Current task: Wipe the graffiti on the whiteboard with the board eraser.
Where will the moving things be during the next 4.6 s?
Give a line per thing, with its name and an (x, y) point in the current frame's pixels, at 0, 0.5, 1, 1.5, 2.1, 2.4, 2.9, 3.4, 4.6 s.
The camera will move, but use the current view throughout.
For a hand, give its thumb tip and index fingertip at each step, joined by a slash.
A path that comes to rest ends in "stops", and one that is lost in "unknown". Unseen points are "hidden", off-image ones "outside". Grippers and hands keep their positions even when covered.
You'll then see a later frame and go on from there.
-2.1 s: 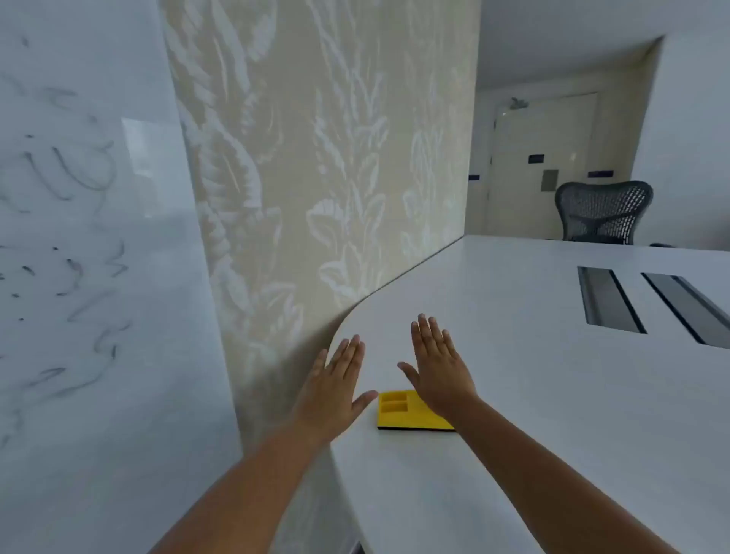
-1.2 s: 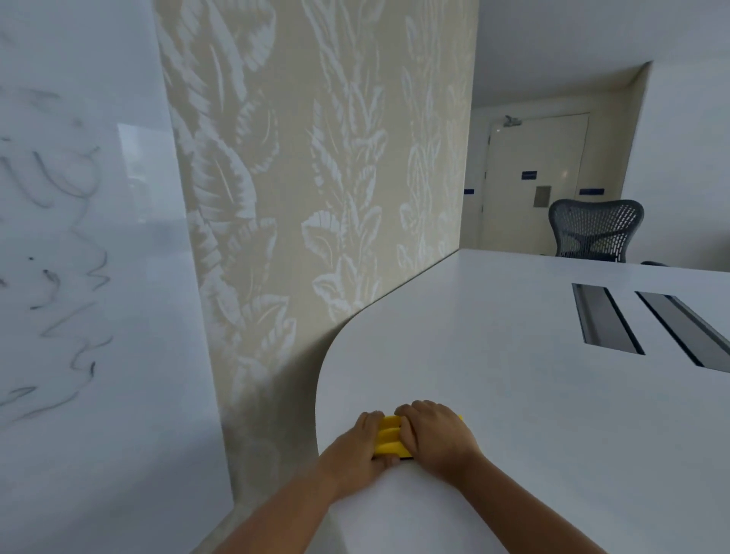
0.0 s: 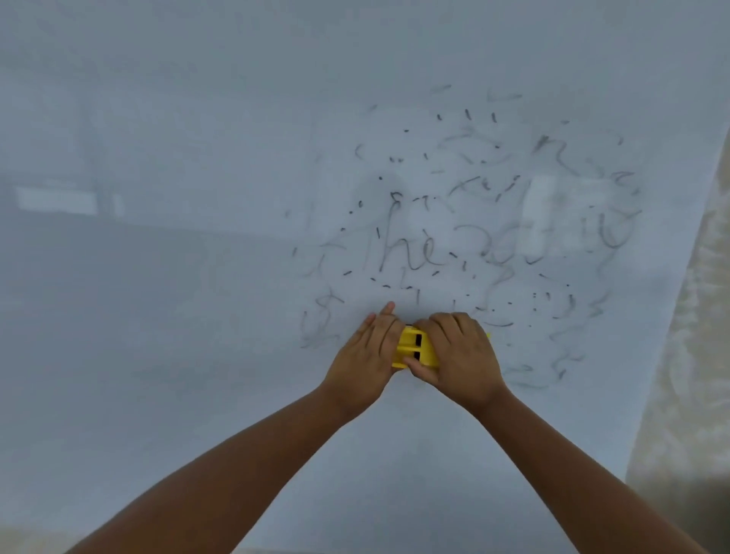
yellow board eraser: (436, 348) (391, 345) (384, 357) (315, 261) (306, 295) (355, 318) (349, 236) (364, 167) (335, 175)
left hand: (398, 355)/(392, 323) (358, 345)/(366, 301) (293, 177)/(294, 137) (289, 178)/(294, 139) (288, 177)/(293, 138) (288, 178)/(294, 138) (276, 184)/(285, 138) (305, 209)/(301, 155) (282, 192)/(283, 165)
right hand: (404, 350)/(423, 326) (363, 341)/(378, 317) (360, 370)/(361, 345) (299, 262)/(303, 232) (294, 299)/(293, 272) (349, 321)/(356, 295) (339, 250)/(339, 210) (356, 184)/(352, 138) (323, 193)/(322, 145)

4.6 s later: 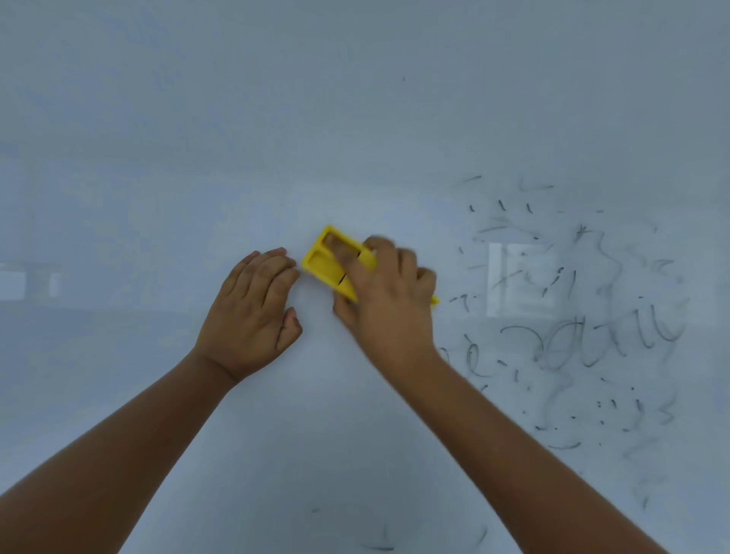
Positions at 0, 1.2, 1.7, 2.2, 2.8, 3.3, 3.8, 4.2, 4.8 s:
yellow board eraser: (368, 279) (540, 233) (453, 243) (466, 340) (551, 380) (519, 360) (349, 338) (372, 475) (404, 534)
left hand: (293, 299)/(294, 266) (298, 300)/(303, 251) (287, 297)/(285, 273) (267, 298)/(277, 276) (268, 301)/(272, 284) (262, 307)/(271, 295) (251, 304)/(265, 292) (245, 305)/(268, 282) (244, 311)/(266, 295)
right hand: (344, 297)/(344, 240) (503, 231)/(538, 184) (417, 250)/(431, 198) (424, 346)/(447, 296) (511, 375)/(552, 337) (478, 354)/(520, 317) (325, 348)/(317, 296) (362, 487)/(325, 450) (373, 548)/(377, 487)

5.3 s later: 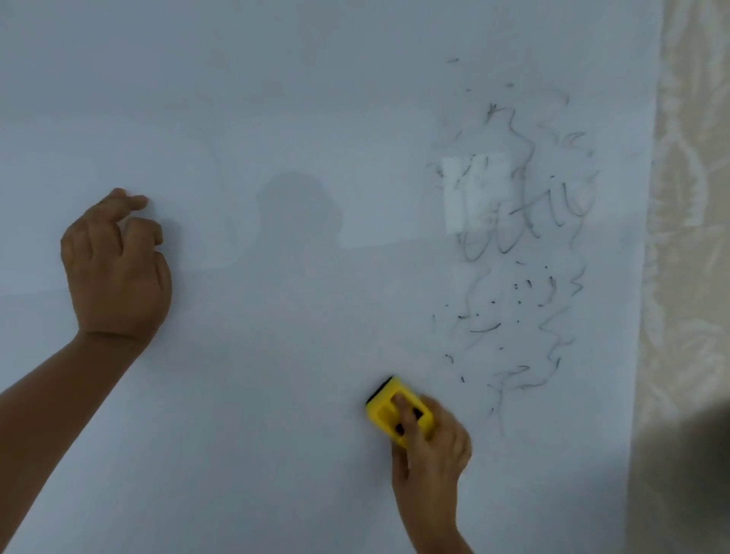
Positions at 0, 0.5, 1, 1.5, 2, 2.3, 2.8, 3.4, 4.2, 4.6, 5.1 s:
yellow board eraser: (416, 426) (479, 419) (555, 390) (573, 369) (573, 359) (582, 366) (502, 397) (471, 480) (575, 306) (598, 295) (578, 301)
left hand: (129, 249)/(152, 239) (283, 290)/(313, 275) (338, 314)/(352, 280) (337, 315)/(352, 279) (338, 318)/(352, 279) (338, 316)/(353, 280) (340, 317)/(352, 280) (336, 318)/(351, 283) stops
right hand: (399, 434)/(401, 395) (473, 449)/(472, 390) (538, 412)/(556, 363) (552, 379)/(590, 340) (546, 366)/(584, 328) (564, 373)/(603, 336) (503, 417)/(489, 369) (474, 475)/(439, 467) (554, 295)/(600, 281) (574, 284)/(623, 265) (544, 304)/(583, 270)

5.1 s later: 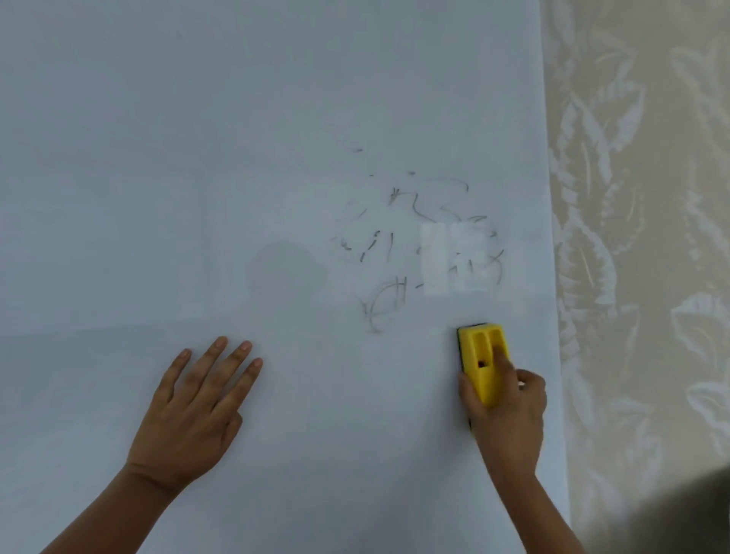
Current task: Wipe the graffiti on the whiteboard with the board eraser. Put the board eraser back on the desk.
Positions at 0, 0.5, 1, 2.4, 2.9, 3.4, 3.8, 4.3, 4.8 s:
yellow board eraser: (489, 376) (456, 368) (523, 270) (338, 260) (364, 187) (406, 257) (292, 446) (450, 500) outside
left hand: (230, 393)/(252, 350) (231, 393)/(250, 354) (229, 392)/(251, 355) (230, 393)/(249, 356) (225, 398)/(249, 360) (224, 401)/(246, 364) (265, 457)/(256, 358) outside/(419, 489) outside
right hand: (458, 378)/(494, 344) (426, 385)/(451, 338) (497, 259)/(539, 240) (314, 275)/(329, 227) (336, 202)/(370, 156) (380, 262)/(418, 220) (268, 482)/(266, 411) outside/(439, 482) outside

